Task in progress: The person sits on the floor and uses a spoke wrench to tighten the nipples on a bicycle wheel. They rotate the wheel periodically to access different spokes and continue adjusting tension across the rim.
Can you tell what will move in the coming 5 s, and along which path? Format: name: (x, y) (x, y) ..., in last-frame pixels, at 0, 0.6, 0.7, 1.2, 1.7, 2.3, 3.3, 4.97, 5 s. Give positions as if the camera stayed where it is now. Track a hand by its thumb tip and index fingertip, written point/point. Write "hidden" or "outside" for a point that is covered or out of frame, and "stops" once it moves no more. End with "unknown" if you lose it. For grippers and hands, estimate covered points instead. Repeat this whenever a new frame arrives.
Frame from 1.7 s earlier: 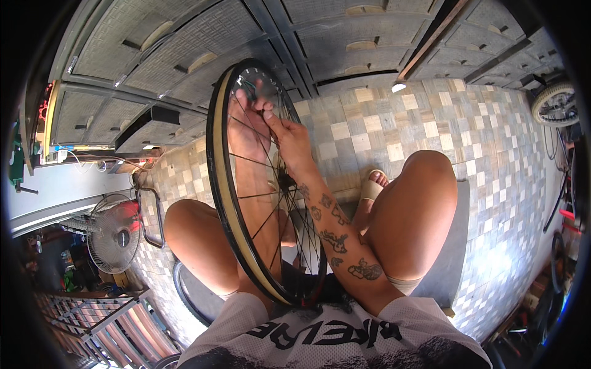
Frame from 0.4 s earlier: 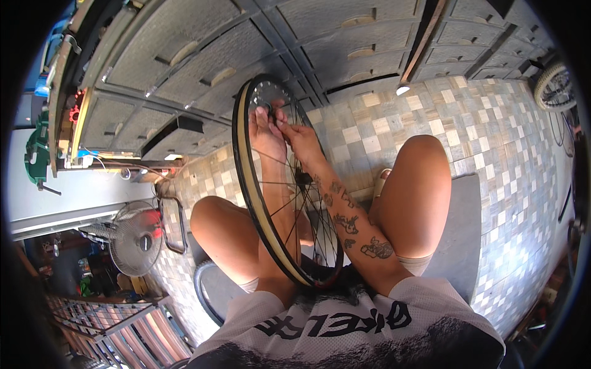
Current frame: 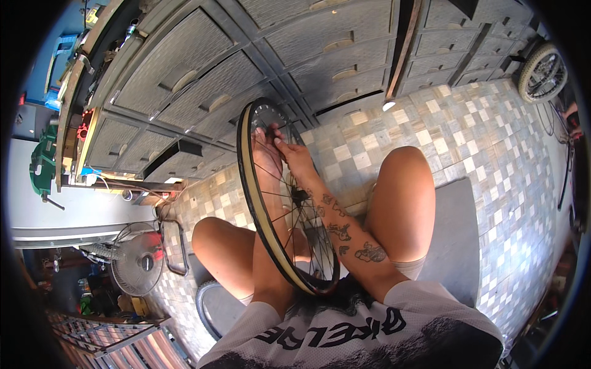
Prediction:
small metal spoke wrench: (272, 137) (256, 130) stops
left hand: (256, 129)/(262, 127) (234, 152)/(238, 142) (250, 159)/(252, 151) (273, 167)/(273, 165) (269, 168)/(261, 158) (264, 173)/(257, 165) (280, 165)/(282, 173) (282, 168)/(284, 178) (282, 168)/(285, 178)
right hand: (278, 141)/(276, 155) (258, 126)/(255, 127) (256, 123)/(252, 123) (254, 119)/(249, 127) (254, 120)/(247, 130) (254, 119)/(247, 128) (257, 117)/(249, 121) (257, 119)/(252, 128) (258, 119)/(253, 129)

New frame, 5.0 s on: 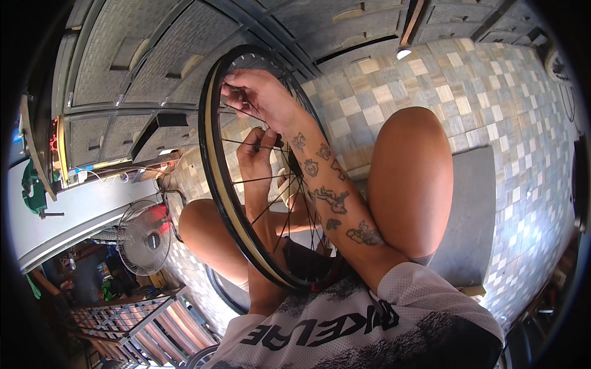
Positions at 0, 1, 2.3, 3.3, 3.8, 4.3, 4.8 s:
left hand: (272, 131)/(277, 141) (256, 130)/(256, 125) (255, 115)/(266, 112) stops
right hand: (230, 76)/(226, 89) (232, 102)/(236, 84) (220, 78)/(217, 84) stops

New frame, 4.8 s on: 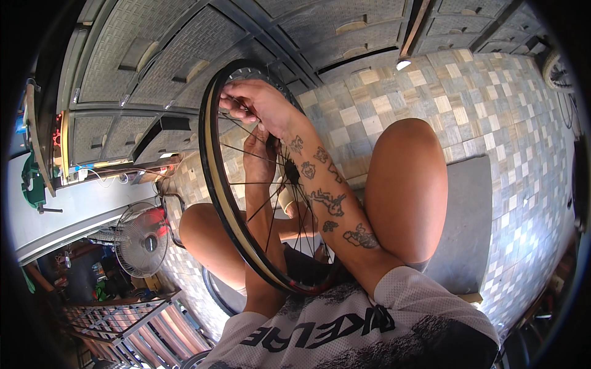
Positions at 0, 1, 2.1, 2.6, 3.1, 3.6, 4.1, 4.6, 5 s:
small metal spoke wrench: (227, 95) (227, 92) hidden hidden hidden (236, 89) (236, 87) stops
left hand: (261, 124)/(272, 124) (260, 124)/(271, 127) (262, 131)/(273, 126) (267, 130)/(279, 133) (259, 136)/(268, 132) (257, 114)/(267, 115) (256, 124)/(265, 132) stops
right hand: (230, 86)/(222, 101) (228, 84)/(226, 98) (230, 86)/(240, 115) (237, 87)/(242, 112) (255, 75)/(262, 68) (235, 79)/(235, 80) (237, 78)/(230, 87) stops

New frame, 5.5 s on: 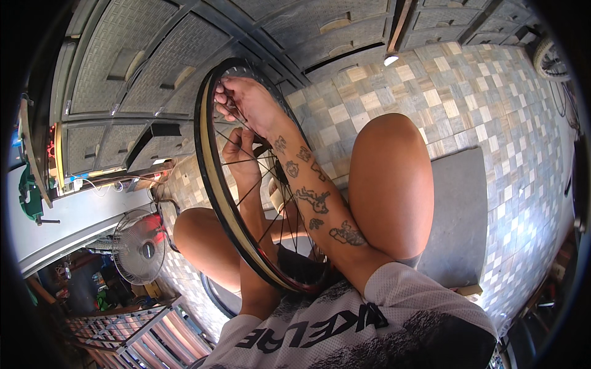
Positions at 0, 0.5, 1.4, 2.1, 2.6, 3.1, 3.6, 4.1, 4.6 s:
small metal spoke wrench: (223, 89) (220, 94) hidden (212, 107) stops
left hand: (247, 126)/(254, 137) (248, 131)/(255, 141) (239, 134)/(248, 136) (243, 143)/(254, 135) stops
right hand: (225, 82)/(219, 93) (224, 84)/(217, 96) (236, 84)/(243, 80) (210, 102)/(204, 109) (211, 101)/(203, 111) (215, 101)/(204, 111) (213, 100)/(209, 113) stops

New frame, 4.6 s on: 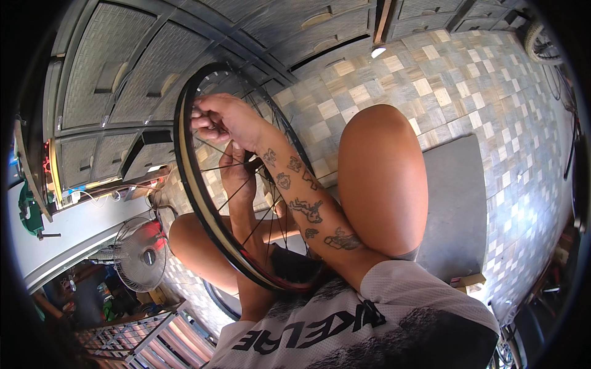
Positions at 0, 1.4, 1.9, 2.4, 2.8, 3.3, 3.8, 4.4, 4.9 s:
small metal spoke wrench: (199, 110) (201, 115) (201, 116) (213, 119) (197, 99) (203, 122) (197, 110) stops
left hand: (232, 142)/(246, 135) (235, 145)/(247, 135) (235, 144)/(246, 135) (233, 149)/(243, 139) (228, 166)/(244, 164) (221, 136)/(233, 139) (228, 136)/(243, 141) (229, 138)/(245, 139) (224, 139)/(244, 136)
right hand: (199, 104)/(193, 118) (200, 105)/(190, 121) (197, 107)/(190, 119) (210, 101)/(217, 121) (200, 98)/(204, 102) (196, 102)/(199, 94) (196, 101)/(195, 106) (201, 98)/(195, 108) (200, 97)/(193, 108)

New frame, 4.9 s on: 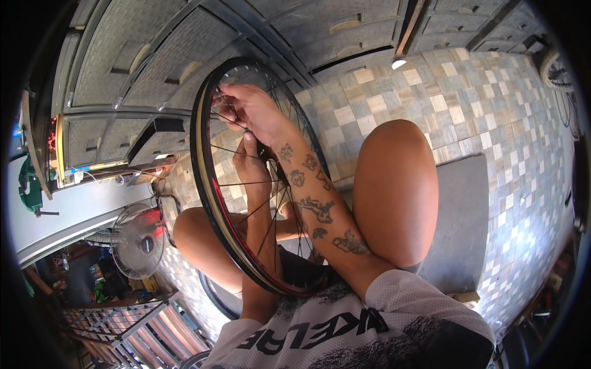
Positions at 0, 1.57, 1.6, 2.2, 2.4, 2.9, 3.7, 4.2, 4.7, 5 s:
left hand: (242, 134)/(261, 133) (243, 140)/(261, 140) (242, 140)/(260, 140) (249, 140)/(257, 145) (248, 137)/(258, 145) (249, 139)/(259, 148) (255, 144)/(261, 152) (240, 148)/(245, 143) (240, 136)/(248, 133) (250, 119)/(260, 119)
right hand: (223, 89)/(214, 100) (224, 93)/(213, 103) (224, 93)/(213, 103) (226, 88)/(216, 99) (224, 89)/(215, 100) (226, 88)/(218, 98) (229, 86)/(224, 103) (222, 112)/(231, 100) (203, 105)/(203, 102) (223, 86)/(224, 86)

